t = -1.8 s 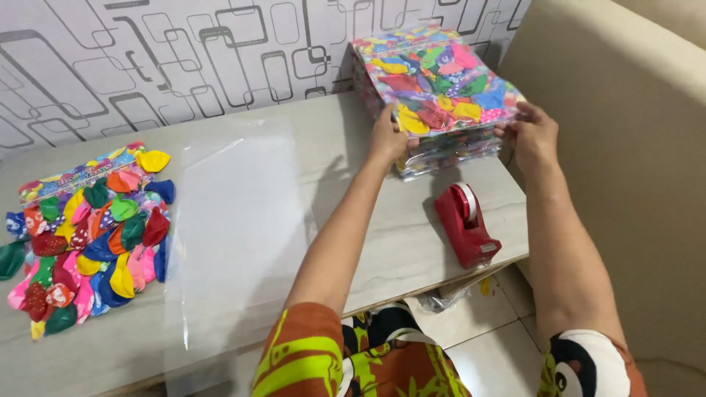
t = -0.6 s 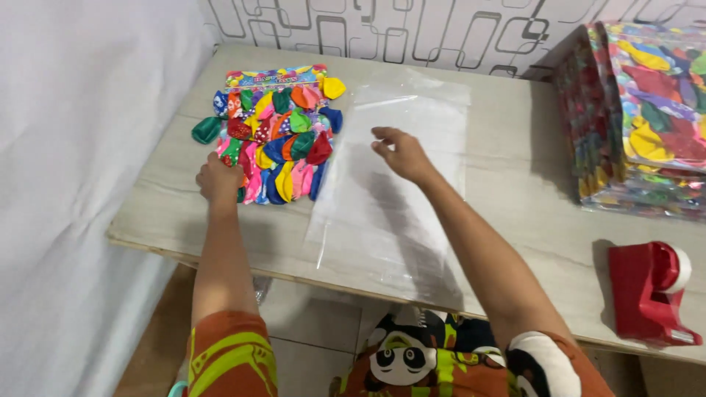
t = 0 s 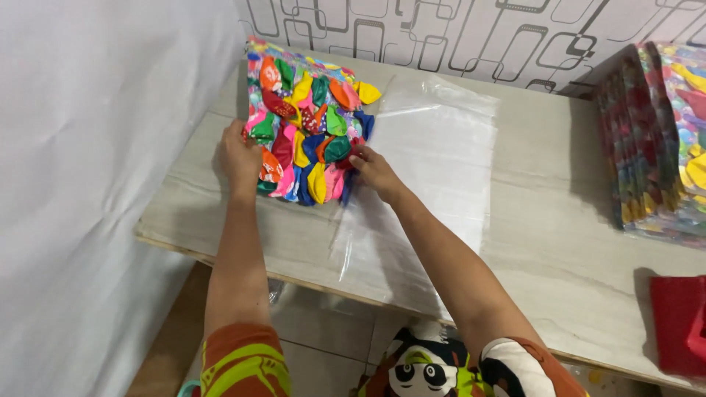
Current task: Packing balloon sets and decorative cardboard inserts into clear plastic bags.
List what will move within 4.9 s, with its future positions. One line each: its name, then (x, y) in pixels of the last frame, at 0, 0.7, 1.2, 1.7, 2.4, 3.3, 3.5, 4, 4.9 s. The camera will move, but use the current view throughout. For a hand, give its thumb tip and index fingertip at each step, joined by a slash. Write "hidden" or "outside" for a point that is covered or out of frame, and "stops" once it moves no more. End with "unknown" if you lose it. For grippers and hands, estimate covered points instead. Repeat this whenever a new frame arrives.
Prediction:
cardboard card of colorful balloons: (307, 130) (392, 192) (440, 228) (454, 214) (585, 206) (510, 248) (509, 245) (514, 250) (522, 255)
left hand: (248, 143)/(250, 135) (308, 115)/(322, 106) (414, 125)/(433, 111) (409, 113)/(426, 98) (439, 220)/(450, 203) (436, 189)/(439, 164) (436, 185)/(441, 174) (450, 231)/(452, 211) (431, 238)/(431, 218)
right hand: (349, 155)/(353, 147) (495, 102)/(498, 103) (494, 246)/(486, 225) (502, 275)/(495, 263) unknown

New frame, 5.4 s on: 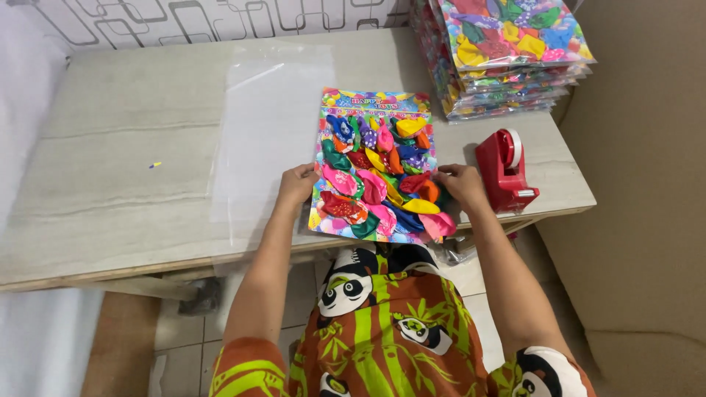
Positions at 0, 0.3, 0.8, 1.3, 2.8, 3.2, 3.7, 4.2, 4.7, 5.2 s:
cardboard card of colorful balloons: (376, 168) (380, 167) (373, 160) (368, 155) (388, 177) (388, 175) (427, 146) (432, 149) (437, 153) (441, 157)
clear plastic bag: (270, 149) (270, 149) (270, 149) (270, 149) (270, 149) (270, 149) (279, 137) (285, 133) (290, 141) (309, 131)
left hand: (325, 176)/(323, 168) (340, 170)/(336, 151) (362, 157)/(373, 140) (367, 139)/(364, 140) (323, 111)/(320, 109) (320, 139)/(312, 124) (309, 179)/(303, 161) (301, 158)/(301, 158) (351, 216)/(342, 205) (361, 186)/(360, 168)
right hand: (433, 176)/(437, 169) (418, 165)/(419, 146) (392, 151)/(385, 142) (396, 142)/(391, 132) (386, 164)/(388, 166) (397, 166)/(399, 167) (440, 130)/(445, 129) (445, 137)/(450, 135) (455, 140)/(459, 139) (459, 146)/(461, 145)

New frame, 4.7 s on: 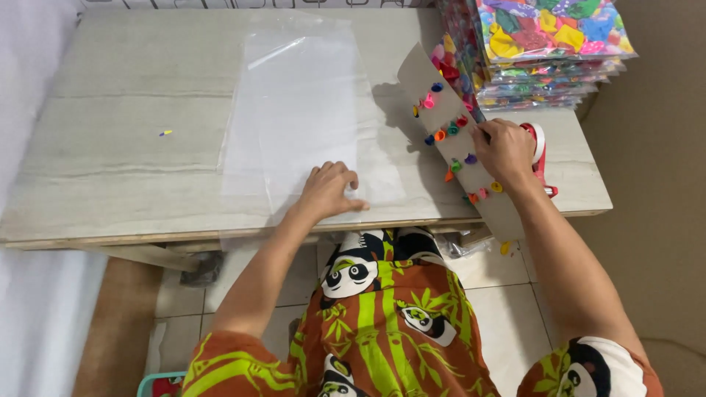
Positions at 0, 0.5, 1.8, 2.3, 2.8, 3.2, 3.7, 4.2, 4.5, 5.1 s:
cardboard card of colorful balloons: (455, 143) (459, 148) (471, 181) (480, 184) (477, 191) (466, 198) (482, 182) (444, 150) (440, 157) (440, 157)
clear plastic bag: (309, 119) (327, 110) (336, 109) (344, 106) (338, 106) (340, 104) (345, 103) (328, 80) (340, 83) (345, 95)
left hand: (361, 201)/(353, 189) (373, 171)/(373, 153) (377, 159)/(378, 156) (383, 157)/(389, 152) (385, 154)/(389, 150) (376, 139)/(379, 136) (385, 148)/(391, 129) (349, 98)/(357, 92) (402, 131)/(398, 127) (413, 140)/(412, 137)
right hand: (475, 132)/(478, 131) (479, 139)/(481, 138) (489, 174)/(491, 174) (501, 180)/(504, 180) (497, 184)/(500, 184) (481, 195)/(482, 197) (502, 176)/(503, 177) (455, 136)/(460, 142) (446, 133)/(443, 125) (425, 140)/(437, 135)

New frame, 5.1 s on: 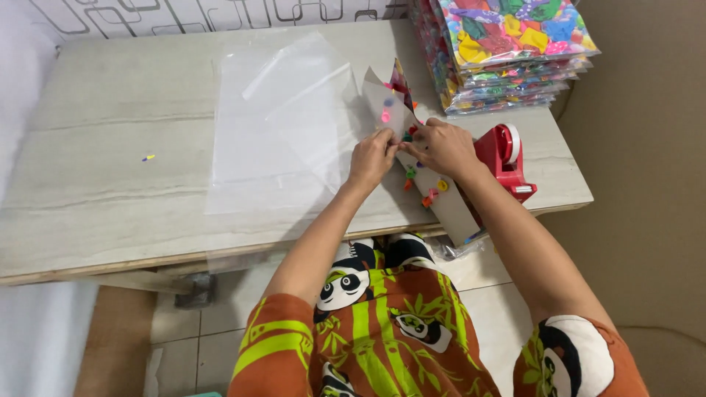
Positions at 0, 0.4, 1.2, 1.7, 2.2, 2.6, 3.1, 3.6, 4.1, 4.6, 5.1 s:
cardboard card of colorful balloons: (421, 163) (422, 161) (428, 156) (431, 157) (431, 158) (428, 161) (431, 169) (472, 173) (442, 193) (415, 201) (405, 190)
clear plastic bag: (320, 110) (317, 105) (325, 124) (335, 125) (335, 128) (324, 117) (338, 102) (301, 96) (290, 111) (276, 107) (280, 91)
left hand: (395, 149)/(394, 145) (368, 132)/(370, 124) (340, 168)/(346, 137) (418, 182)/(390, 152) (386, 181)/(391, 163) (328, 152)/(328, 148) (325, 117)/(336, 85) (327, 142)/(342, 120) (341, 175)/(347, 150) (319, 158)/(329, 122) (323, 130)/(346, 109)
right hand: (406, 147)/(417, 142) (419, 141)/(421, 140) (432, 139)/(434, 139) (437, 140)/(437, 139) (436, 140)/(438, 139) (431, 143)/(433, 143) (432, 149)/(436, 150) (476, 163)/(481, 158) (450, 180)/(442, 171) (409, 190)/(406, 192) (398, 172)/(393, 172)

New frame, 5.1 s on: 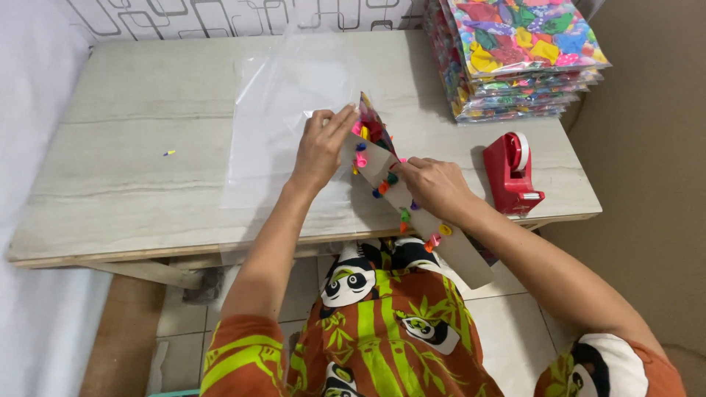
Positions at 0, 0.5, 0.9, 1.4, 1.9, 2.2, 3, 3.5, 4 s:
cardboard card of colorful balloons: (414, 193) (401, 183) (399, 186) (402, 198) (399, 194) (398, 192) (391, 181) (403, 218) (394, 202)
clear plastic bag: (298, 94) (295, 94) (288, 90) (285, 103) (286, 101) (278, 101) (303, 99) (343, 95) (360, 113)
left hand: (337, 133)/(359, 113) (352, 132)/(376, 108) (353, 128)/(374, 105) (354, 130)/(347, 108) (352, 121)/(357, 114) (348, 119)/(357, 106) (323, 143)/(311, 130) (318, 77)/(303, 31) (319, 125)/(327, 126)
right hand: (408, 175)/(402, 175) (402, 157)/(393, 123) (398, 167)/(390, 128) (395, 177)/(384, 149) (393, 171)/(384, 137) (389, 169)/(379, 131) (395, 160)/(377, 145) (405, 197)/(389, 177) (403, 182)/(393, 160)

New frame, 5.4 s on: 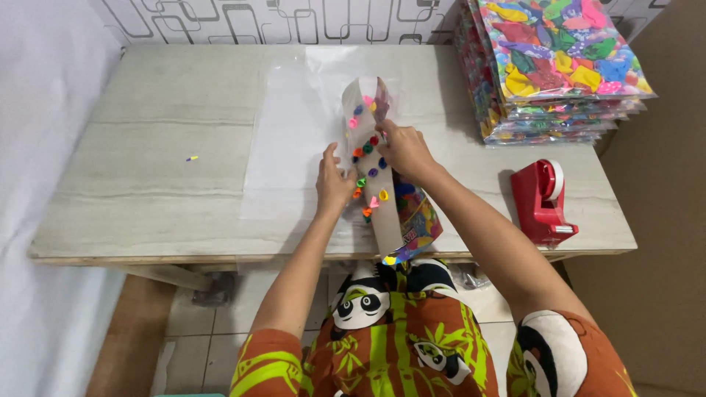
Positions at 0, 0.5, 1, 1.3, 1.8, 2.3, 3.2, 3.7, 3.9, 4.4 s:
cardboard card of colorful balloons: (384, 176) (376, 178) (372, 174) (372, 155) (418, 148) (410, 172) (406, 170) (401, 166) (401, 159) (419, 147)
clear plastic bag: (353, 99) (349, 100) (330, 92) (335, 82) (412, 89) (401, 113) (400, 104) (382, 99) (386, 103) (407, 90)
left hand: (351, 173)/(336, 147) (346, 134)/(353, 124) (346, 143)/(354, 137) (339, 148)/(343, 138) (385, 188)/(385, 180) (375, 207)/(377, 203) (403, 162)/(392, 130) (398, 164)/(401, 159) (394, 172)/(397, 169) (383, 186)/(388, 168)
right hand: (380, 147)/(379, 130) (373, 154)/(377, 156) (369, 145)/(369, 148) (375, 132)/(371, 128) (428, 127)/(426, 126) (416, 148)/(417, 154) (413, 147)/(418, 152) (402, 140)/(406, 144) (401, 129)/(403, 135) (424, 118)/(426, 123)

